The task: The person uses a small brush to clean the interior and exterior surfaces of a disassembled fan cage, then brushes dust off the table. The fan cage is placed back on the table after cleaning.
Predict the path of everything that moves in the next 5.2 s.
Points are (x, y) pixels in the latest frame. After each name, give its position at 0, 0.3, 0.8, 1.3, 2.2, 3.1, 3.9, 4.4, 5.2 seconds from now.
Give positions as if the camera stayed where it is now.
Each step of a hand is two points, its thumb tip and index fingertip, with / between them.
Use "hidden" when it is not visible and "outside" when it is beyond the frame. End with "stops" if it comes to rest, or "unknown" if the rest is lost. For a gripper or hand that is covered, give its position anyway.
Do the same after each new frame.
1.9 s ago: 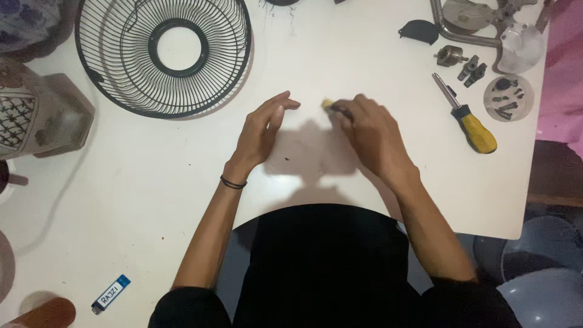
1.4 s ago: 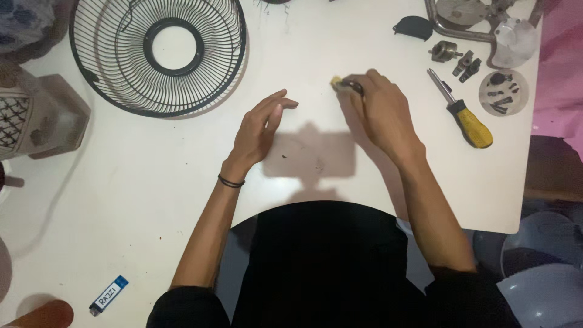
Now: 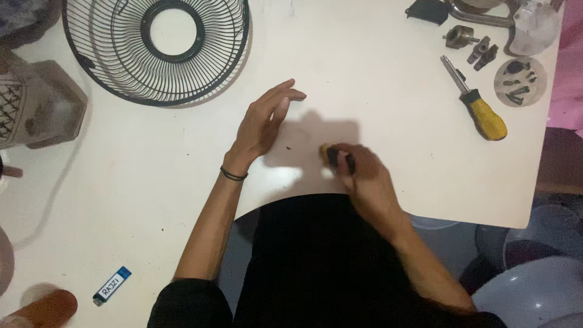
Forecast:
small black brush with yellow bristles: (336, 157) (310, 169) (306, 121) (282, 144) (283, 144) (298, 118) (264, 180) (273, 189) (240, 231)
left hand: (289, 99)/(301, 100) (286, 98)/(300, 101) (255, 112)/(281, 108) (245, 128)/(264, 119) (265, 162)/(268, 153) (253, 157)/(258, 147) (220, 139)/(245, 137) (245, 151)/(267, 145) (237, 148)/(262, 145)
right hand: (339, 159)/(339, 152) (315, 179)/(308, 167) (317, 134)/(306, 128) (284, 141)/(279, 136) (287, 134)/(280, 138) (306, 109)/(298, 110) (270, 189)/(259, 175) (273, 205)/(264, 185) (247, 244)/(231, 228)

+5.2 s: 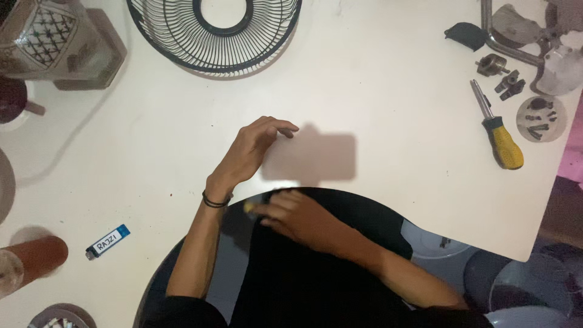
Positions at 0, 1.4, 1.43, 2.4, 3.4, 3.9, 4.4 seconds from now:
small black brush with yellow bristles: (258, 212) outside outside (371, 21) (483, 102) (413, 54) (395, 49)
round black wire fan cage: (218, 11) outside outside outside (418, 73) (413, 81) (411, 71)
left hand: (278, 127)/(297, 130) (164, 4)/outside (159, 1)/outside (226, 15)/outside (336, 61)/(326, 32) (377, 40)/(395, 18) (385, 39)/(398, 8)
right hand: (264, 226)/(249, 208) outside outside (399, 6)/(376, 11) (506, 99)/(489, 92) (416, 64)/(412, 49) (396, 60)/(392, 46)

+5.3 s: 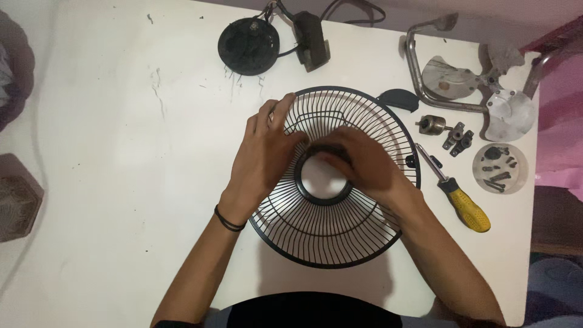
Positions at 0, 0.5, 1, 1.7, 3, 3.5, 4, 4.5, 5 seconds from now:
small black brush with yellow bristles: (325, 150) (351, 139) (352, 135) (360, 142) (313, 184) (313, 193) (307, 189) (310, 181) (304, 200)
left hand: (297, 146)/(305, 143) (305, 153)/(305, 148) (306, 164)/(307, 147) (306, 167)/(308, 144) (304, 164)/(306, 140) (305, 162)/(307, 137) (307, 154)/(304, 134) (299, 146)/(305, 131) (299, 145)/(305, 129)
right hand: (318, 156)/(314, 144) (336, 134)/(339, 141) (335, 135)/(335, 132) (348, 150)/(345, 135) (313, 191)/(307, 179) (309, 207)/(308, 198) (299, 197)/(300, 189) (301, 188)/(300, 178) (303, 216)/(295, 200)

